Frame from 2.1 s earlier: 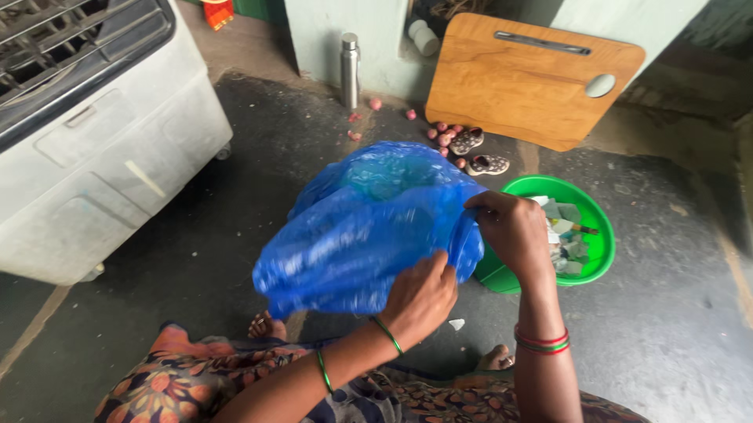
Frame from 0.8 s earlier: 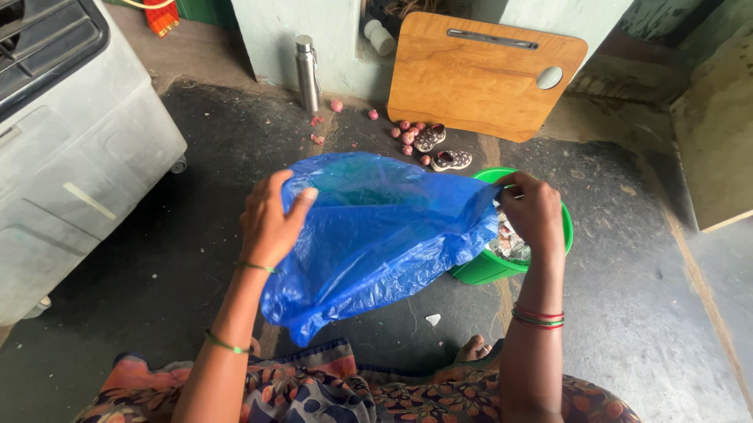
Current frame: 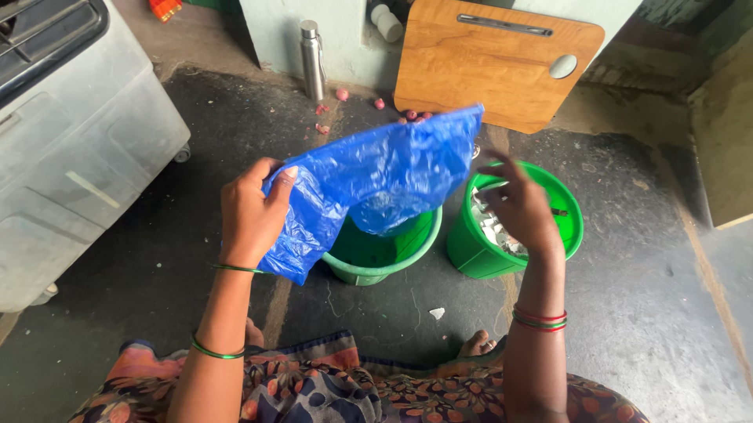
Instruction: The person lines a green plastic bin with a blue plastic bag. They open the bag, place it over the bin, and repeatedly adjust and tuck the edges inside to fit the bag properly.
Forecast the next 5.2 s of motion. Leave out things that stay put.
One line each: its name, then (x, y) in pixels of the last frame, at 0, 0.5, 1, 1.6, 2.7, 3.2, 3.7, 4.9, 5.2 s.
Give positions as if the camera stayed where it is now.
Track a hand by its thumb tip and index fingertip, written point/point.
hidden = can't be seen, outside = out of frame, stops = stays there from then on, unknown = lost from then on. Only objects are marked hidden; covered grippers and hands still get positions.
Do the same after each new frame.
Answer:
blue plastic bag: (371, 182) (387, 180) (384, 182) (368, 169) (383, 191) (402, 187) (403, 193) (385, 191) (384, 189)
left hand: (294, 166)/(288, 168) (298, 176)/(287, 180) (296, 176)/(286, 177) (293, 165)/(309, 174) (322, 177)/(334, 182) (329, 180)/(336, 195) (338, 184)/(344, 198) (382, 221)/(385, 208) (379, 233)/(386, 210)
right hand: (486, 192)/(489, 154) (508, 157)/(504, 155) (500, 164)/(501, 153) (365, 249)/(367, 213) (464, 246)/(486, 235) (505, 384)/(514, 361) (505, 385)/(501, 352) (422, 216)/(424, 181) (430, 210)/(416, 167)

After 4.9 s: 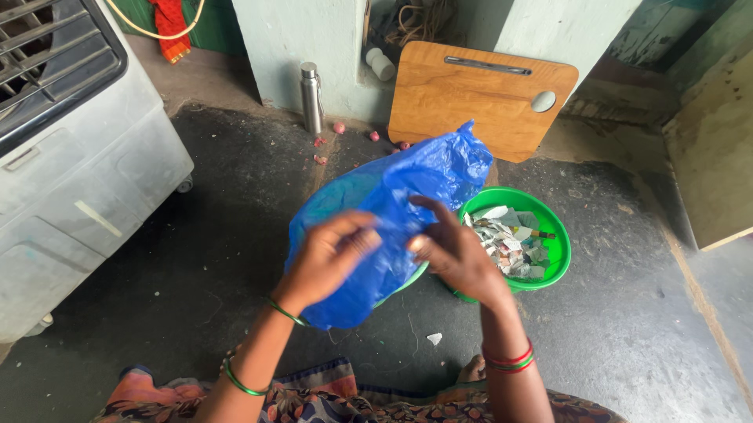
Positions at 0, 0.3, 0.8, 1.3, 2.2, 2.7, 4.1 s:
blue plastic bag: (382, 217) (382, 216) (361, 272) (347, 281) (381, 223) (342, 235) (343, 233)
left hand: (380, 245)/(383, 233) (378, 256)/(384, 235) (353, 239)/(338, 193) (355, 231)/(343, 211) (232, 173)/(222, 155) (300, 243)/(282, 238) (290, 260)/(289, 254)
right hand: (416, 240)/(418, 208) (424, 234)/(411, 195) (369, 365)/(332, 386) (361, 371)/(328, 392) (553, 183)/(559, 177) (487, 200)/(477, 187) (456, 207)/(458, 181)

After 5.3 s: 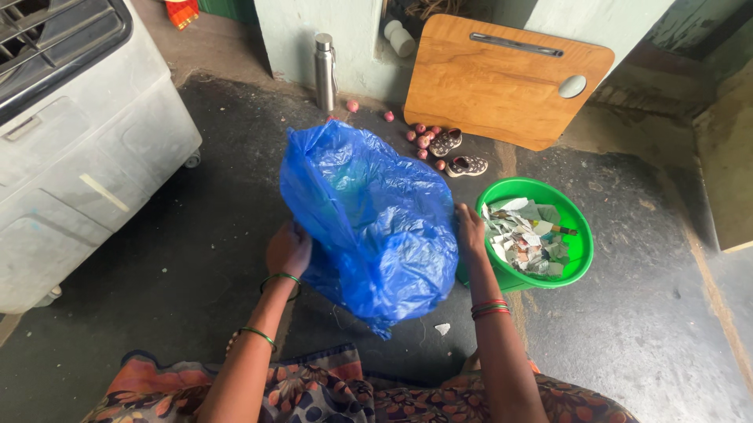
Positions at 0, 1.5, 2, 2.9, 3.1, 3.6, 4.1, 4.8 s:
blue plastic bag: (371, 221) (332, 248) (361, 231) (377, 231) (381, 229) (380, 232) (371, 238) (373, 234)
empty light green plastic bin: (374, 229) hidden (361, 245) (365, 230) stops
left hand: (305, 226)/(297, 229) (269, 260)/(264, 245) (265, 244)/(255, 230) (317, 237)/(304, 230) (318, 233)/(309, 228) (341, 279)/(337, 274) (320, 300)/(308, 288) (303, 217)/(299, 204)
right hand: (461, 207)/(450, 209) (436, 208)/(423, 202) (467, 187)/(462, 176) (455, 220)/(451, 206) (454, 252)/(457, 255) (429, 263)/(435, 268) (419, 298)/(425, 303) (462, 238)/(467, 244)

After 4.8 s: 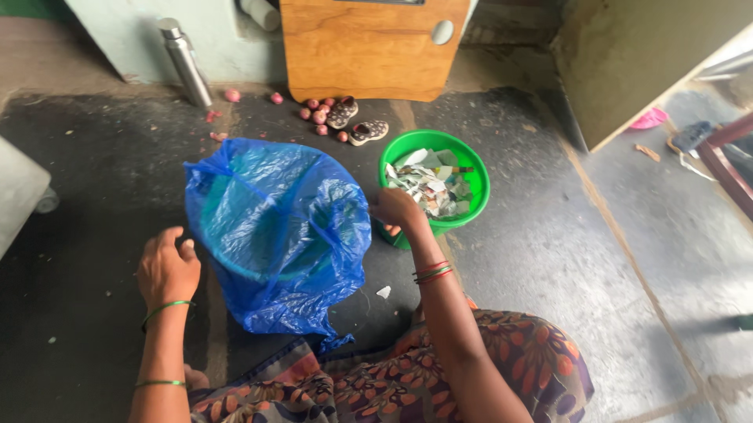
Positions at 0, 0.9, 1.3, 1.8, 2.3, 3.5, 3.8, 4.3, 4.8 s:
blue plastic bag: (280, 233) (271, 233) (278, 234) (270, 237) (299, 242) (298, 251) (309, 258) (313, 277) (305, 261)
empty light green plastic bin: (273, 223) (271, 226) (275, 225) (274, 229) (310, 244) (311, 253) (322, 257) (327, 280) (311, 259)
left hand: (189, 240)/(179, 227) (316, 283)/(330, 271) (328, 282)/(310, 244) (322, 297)/(306, 282) (320, 322)/(315, 315) (320, 330)/(318, 321) (321, 338)/(323, 324) (314, 363)/(321, 341) (307, 341)/(312, 321)
right hand: (370, 209)/(377, 214) (344, 235)/(352, 237) (360, 237)/(367, 240) (295, 247)/(291, 221) (310, 279)/(314, 271) (315, 241)/(313, 221) (308, 220)/(305, 217) (312, 184)/(315, 205) (358, 161)/(357, 165)

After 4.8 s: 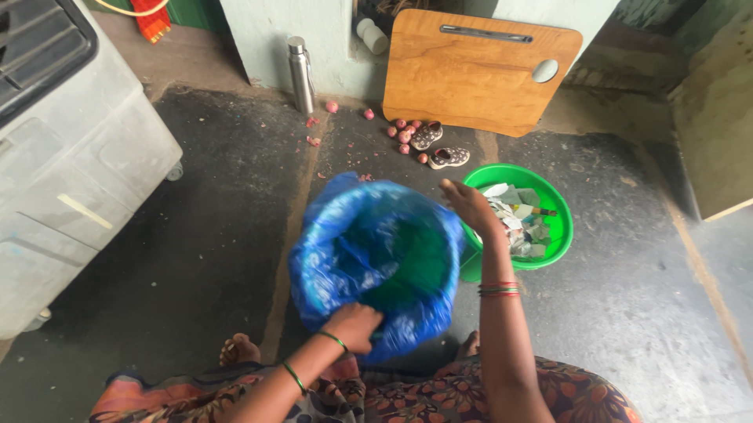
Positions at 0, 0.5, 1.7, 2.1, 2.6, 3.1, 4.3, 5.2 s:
blue plastic bag: (376, 268) (371, 235) (371, 230) (379, 232) (376, 231) (373, 235) (373, 239) (391, 249)
empty light green plastic bin: (379, 268) (375, 231) (375, 227) (380, 226) (378, 228) (375, 231) (374, 236) (393, 251)
left hand: (363, 343)/(371, 326) (352, 287)/(359, 273) (302, 251)/(283, 239) (327, 276)/(328, 270) (296, 255)/(289, 237) (322, 242)/(326, 228) (379, 290)/(377, 251) (387, 314)/(393, 306)
right hand: (447, 185)/(443, 188) (438, 223)/(448, 205) (444, 223)/(452, 207) (443, 223)/(449, 208) (444, 223)/(451, 207) (409, 216)/(412, 208) (409, 232)/(414, 210) (350, 277)/(347, 263)

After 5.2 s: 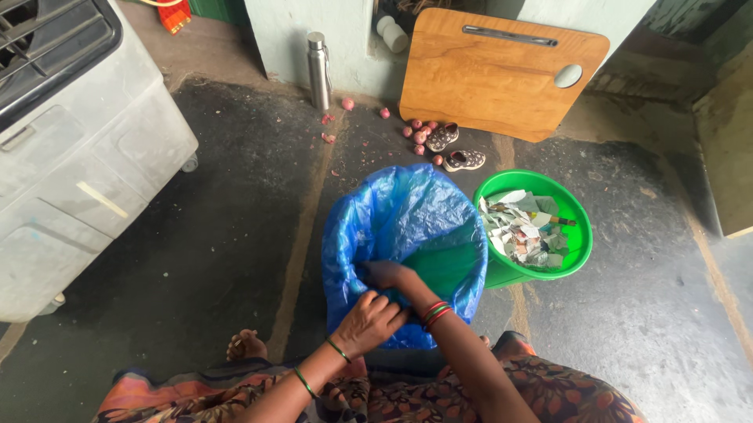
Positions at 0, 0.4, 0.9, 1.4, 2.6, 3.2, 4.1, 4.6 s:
blue plastic bag: (404, 253) (399, 256) (408, 261) (404, 259) (408, 257) (386, 229) (322, 217) (328, 239)
empty light green plastic bin: (407, 255) (404, 258) (412, 264) (408, 262) (413, 258) (388, 233) (325, 215) (327, 237)
left hand: (398, 318)/(404, 311) (398, 324)/(411, 314) (405, 334)/(415, 324) (398, 328)/(413, 318) (405, 324)/(422, 314) (372, 281)/(396, 270) (311, 228)/(304, 227) (315, 223)/(302, 225)
right hand: (359, 278)/(357, 264) (415, 223)/(419, 205) (368, 257)/(383, 241) (410, 232)/(413, 233) (409, 248)/(414, 252) (427, 211)/(423, 205) (387, 242)/(394, 235) (407, 256)/(414, 251)

